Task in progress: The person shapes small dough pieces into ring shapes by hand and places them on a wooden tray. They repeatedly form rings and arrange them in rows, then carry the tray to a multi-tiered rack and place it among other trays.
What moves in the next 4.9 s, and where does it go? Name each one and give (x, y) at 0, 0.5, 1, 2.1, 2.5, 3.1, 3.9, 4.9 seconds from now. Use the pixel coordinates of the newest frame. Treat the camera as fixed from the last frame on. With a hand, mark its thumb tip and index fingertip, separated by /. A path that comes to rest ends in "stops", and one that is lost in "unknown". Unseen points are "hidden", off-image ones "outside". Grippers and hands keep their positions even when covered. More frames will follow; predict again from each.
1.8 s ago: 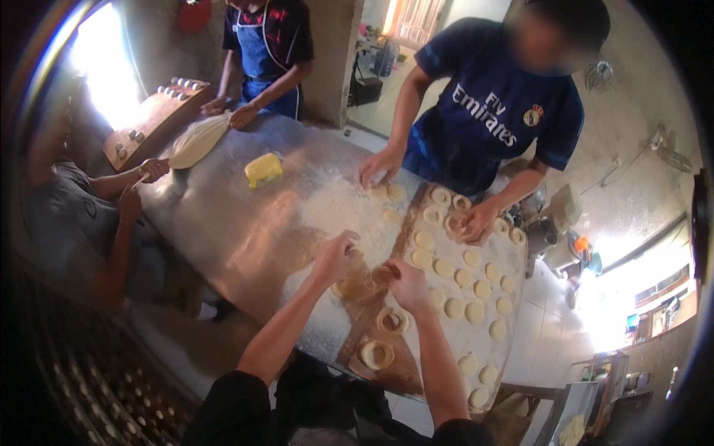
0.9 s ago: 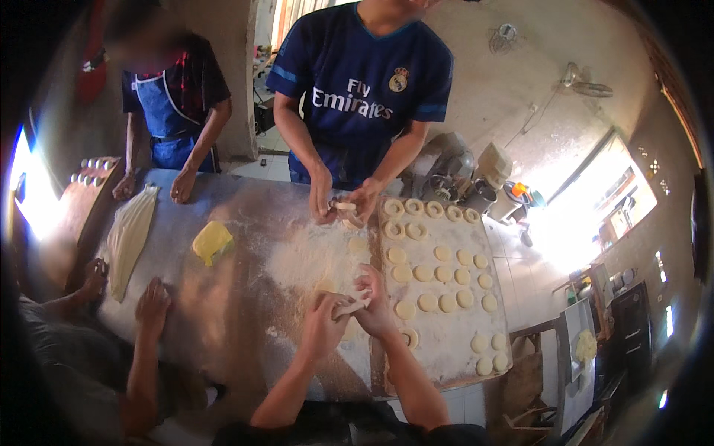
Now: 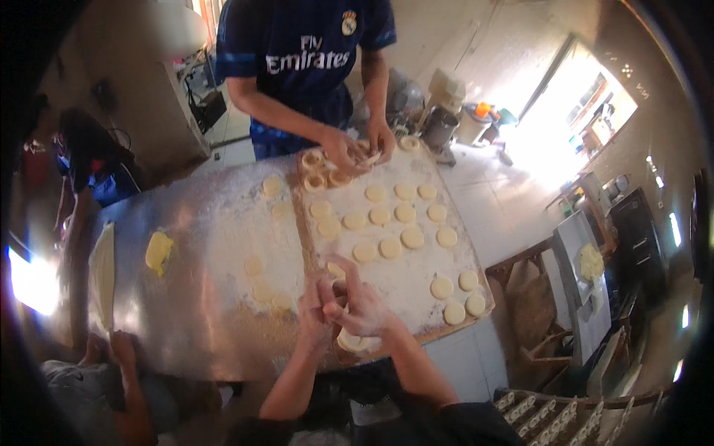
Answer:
small dough piece: (338, 299) (390, 316) (391, 327) stops
small dough piece: hidden hidden hidden (302, 254) (282, 247) (305, 290) (407, 308) (389, 283)
left hand: (320, 285)/(327, 278) (391, 300)/(389, 298) (373, 304)/(352, 288) (290, 275)/(289, 264) (273, 259)/(269, 253) (294, 291)/(288, 276) (389, 293)/(389, 289) (389, 269)/(383, 260)
right hand: (349, 292)/(341, 260) (400, 306)/(395, 278) (401, 306)/(412, 280) (310, 254)/(310, 244) (288, 251)/(293, 241) (306, 287)/(318, 253) (416, 296)/(412, 268) (391, 265)/(388, 250)

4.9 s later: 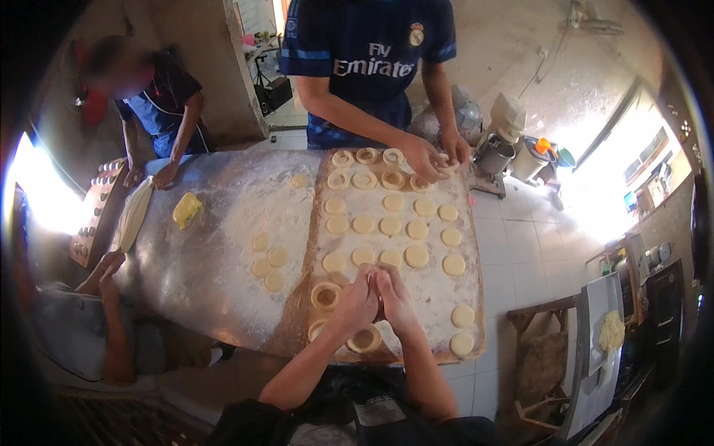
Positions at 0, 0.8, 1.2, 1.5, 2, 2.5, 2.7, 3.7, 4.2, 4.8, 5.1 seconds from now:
small dough piece: hidden hidden hidden hidden (304, 240) (263, 247) (252, 256) (376, 311) (427, 330) (422, 338) (420, 335)
left hand: (376, 278)/(375, 269) (374, 294)/(369, 264) (471, 324)/(471, 310) (390, 292)/(390, 271) (259, 252)/(253, 241) (265, 253)/(267, 247) (257, 260)/(256, 250) (365, 292)/(373, 292) (417, 306)/(419, 287) (427, 306)/(414, 284) (411, 330)/(412, 295)
right hand: (379, 275)/(386, 261) (399, 313)/(421, 285) (466, 348)/(475, 341) (418, 313)/(423, 294) (308, 239)/(314, 229) (273, 252)/(276, 235) (269, 245)/(270, 226) (391, 299)/(396, 272) (436, 313)/(437, 291) (441, 313)/(463, 297) (424, 334)/(446, 306)

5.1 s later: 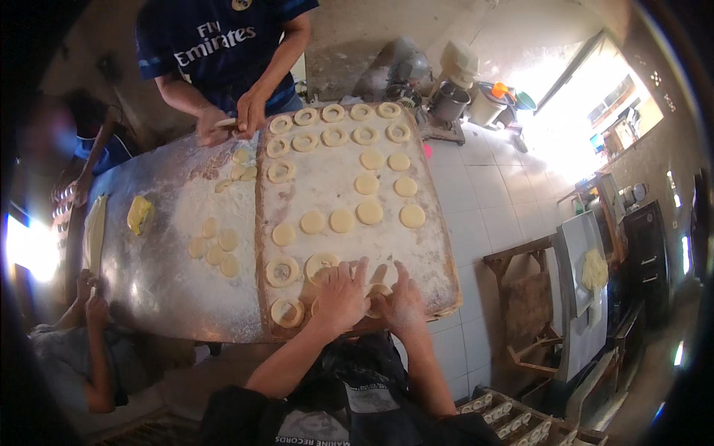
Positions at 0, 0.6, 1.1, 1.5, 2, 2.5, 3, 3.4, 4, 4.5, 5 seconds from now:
small dough piece: hidden hidden (218, 269) (196, 272) (183, 275) (265, 275) (391, 291) (422, 284) (412, 292) stops
left hand: (367, 296)/(360, 258) (357, 295)/(353, 261) (218, 282)/(213, 273) (204, 280)/(200, 268) (179, 278)/(176, 251) (257, 265)/(266, 260) (387, 275)/(392, 267) (421, 269)/(412, 248) (405, 295)/(404, 254) (379, 221)/(376, 208) (245, 269)/(244, 255)
right hand: (383, 298)/(401, 264) (370, 294)/(382, 265) (235, 262)/(239, 253) (209, 265)/(209, 241) (207, 253)/(205, 238) (278, 276)/(283, 246) (409, 294)/(409, 263) (430, 272)/(448, 257) (415, 292)/(443, 261) (409, 213)/(418, 200) (245, 209)/(243, 198)

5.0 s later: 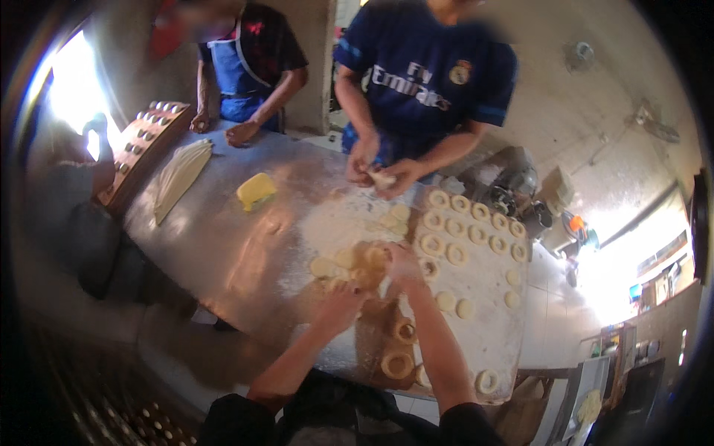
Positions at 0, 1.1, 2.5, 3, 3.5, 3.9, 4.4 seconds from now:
small dough piece: (378, 256) (341, 270) (513, 386) (501, 382) (503, 381) stops
left hand: (361, 307)/(365, 294) (334, 276)/(335, 259) (523, 366)/(522, 361) (521, 365)/(516, 351) (492, 375)/(506, 347) (479, 381)/(498, 354) (504, 375)/(512, 351)
right hand: (385, 256)/(387, 245) (340, 282)/(349, 255) (532, 379)/(529, 362) (524, 376)/(533, 375) (500, 388)/(515, 377) (471, 404)/(484, 389) (489, 397)/(506, 384)

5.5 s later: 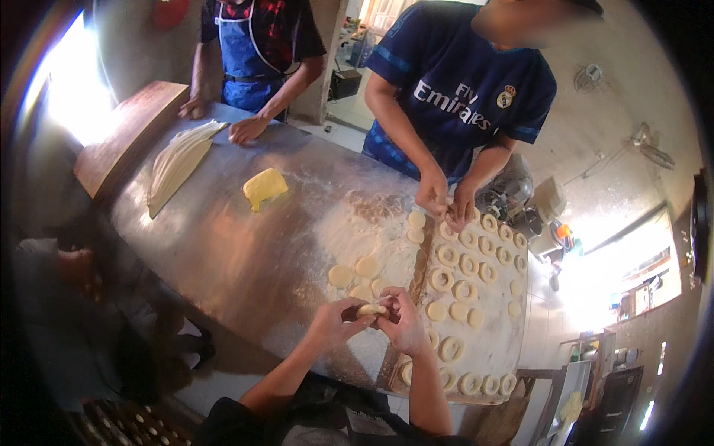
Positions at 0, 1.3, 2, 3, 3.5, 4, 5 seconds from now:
small dough piece: (373, 310) (436, 345) (474, 338) (458, 352) (450, 336) (472, 356) (472, 356)
left hand: (368, 319)/(365, 308) (463, 332)/(465, 330) (492, 331)/(485, 316) (470, 338)/(469, 313) (444, 342)/(451, 315) (385, 312)/(377, 298) (373, 304)/(380, 281)
right hand: (375, 314)/(382, 292) (461, 347)/(466, 324) (503, 337)/(508, 328) (473, 354)/(497, 331) (454, 346)/(476, 320) (391, 289)/(394, 277) (389, 306)/(389, 283)

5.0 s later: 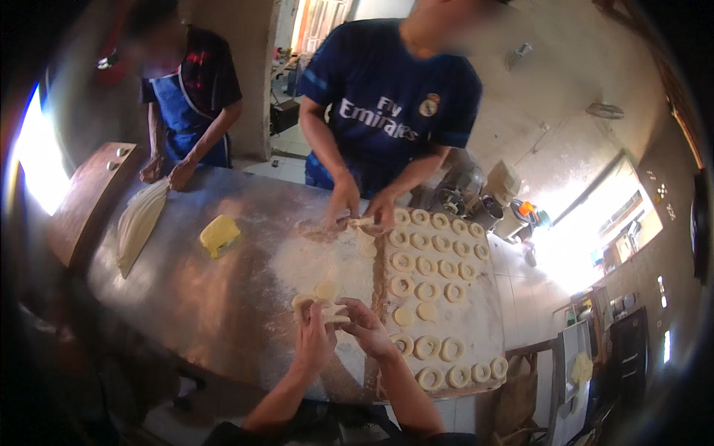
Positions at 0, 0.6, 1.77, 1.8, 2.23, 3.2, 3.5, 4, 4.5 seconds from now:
small dough piece: (334, 314) (423, 333) (491, 333) (490, 332) (480, 345) (473, 347) stops
small dough piece: hidden hidden hidden hidden hidden (356, 298) (350, 300) (361, 321) (398, 330)
left hand: (327, 323)/(326, 301) (409, 316)/(409, 312) (483, 316)/(474, 304) (481, 320)/(473, 305) (470, 341)/(475, 319) (352, 331)/(352, 318) (346, 317)/(342, 303) (361, 327)/(361, 313) (395, 327)/(392, 313)
right hand: (342, 322)/(337, 300) (434, 318)/(419, 300) (491, 324)/(498, 317) (489, 327)/(499, 318) (472, 346)/(491, 323) (360, 294)/(361, 281) (354, 300)/(358, 288) (359, 318)/(369, 296) (411, 320)/(405, 304)

